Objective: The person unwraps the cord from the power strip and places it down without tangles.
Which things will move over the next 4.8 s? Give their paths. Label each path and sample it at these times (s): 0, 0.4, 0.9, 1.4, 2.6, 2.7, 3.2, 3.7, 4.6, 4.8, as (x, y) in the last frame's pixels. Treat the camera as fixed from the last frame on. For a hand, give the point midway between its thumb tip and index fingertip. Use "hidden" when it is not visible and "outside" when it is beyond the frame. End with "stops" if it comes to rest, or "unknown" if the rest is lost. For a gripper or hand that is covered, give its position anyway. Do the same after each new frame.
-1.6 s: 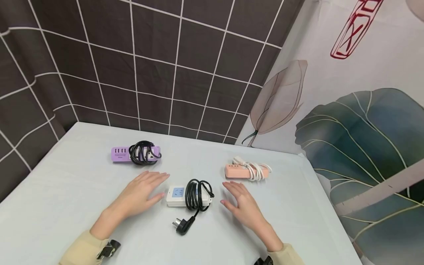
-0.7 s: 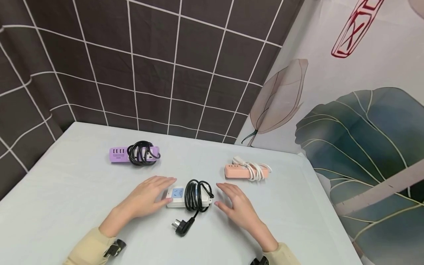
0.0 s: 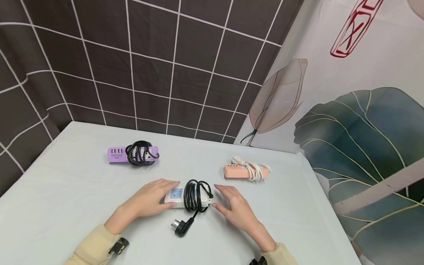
left hand: (179, 194) (182, 194) (184, 195) (186, 196) (187, 197) (187, 197) (184, 195) (183, 193) stops
right hand: (216, 195) (216, 196) (215, 197) (214, 198) (214, 199) (214, 200) (212, 201) (210, 202) (198, 205) (197, 204)

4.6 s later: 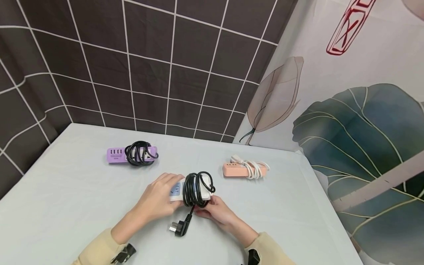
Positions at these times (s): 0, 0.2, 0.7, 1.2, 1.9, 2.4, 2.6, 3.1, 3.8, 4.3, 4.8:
white power strip with black cord: (188, 190) (188, 189) (186, 188) (186, 188) (186, 191) (186, 194) (186, 195) (186, 198) (187, 201) stops
right hand: (197, 203) (196, 203) (197, 204) (202, 204) (209, 204) (211, 203) (211, 203) (211, 199) (214, 195) stops

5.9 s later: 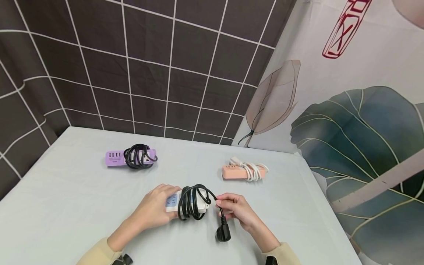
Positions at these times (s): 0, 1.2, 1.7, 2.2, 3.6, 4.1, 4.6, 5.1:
white power strip with black cord: (185, 202) (184, 201) (182, 199) (180, 197) stops
left hand: (182, 202) (180, 200) (178, 199) (177, 198) stops
right hand: (218, 203) (222, 210) (225, 213) (229, 212) (239, 210) (242, 206) (246, 203) (248, 200)

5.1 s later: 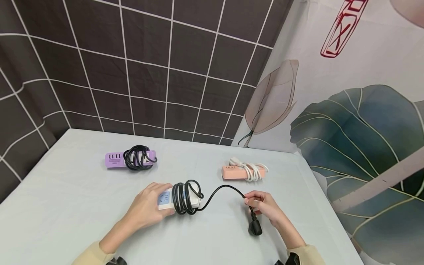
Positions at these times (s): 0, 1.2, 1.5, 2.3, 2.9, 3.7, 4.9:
right hand: (248, 200) (250, 194) (250, 191) (250, 179) (249, 171) (247, 159) (251, 161)

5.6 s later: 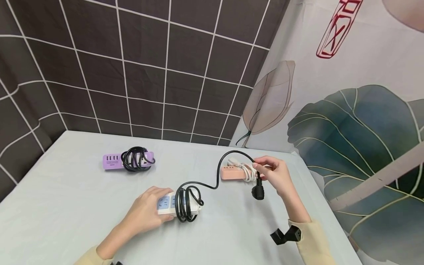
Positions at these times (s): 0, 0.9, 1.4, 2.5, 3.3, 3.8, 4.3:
left hand: (174, 204) (169, 202) (167, 202) (165, 202) stops
right hand: (257, 164) (264, 176) (266, 184) (263, 196) (263, 203) (259, 206) (256, 212)

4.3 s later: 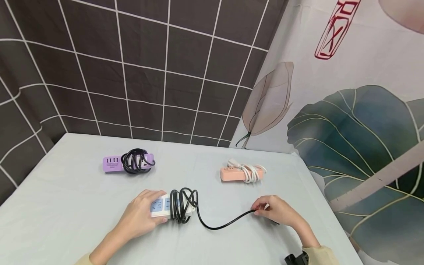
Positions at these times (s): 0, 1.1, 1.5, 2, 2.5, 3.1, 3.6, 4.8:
right hand: (256, 213) (257, 224) (257, 225) (248, 213) (236, 202) (219, 199) (205, 203) (193, 220)

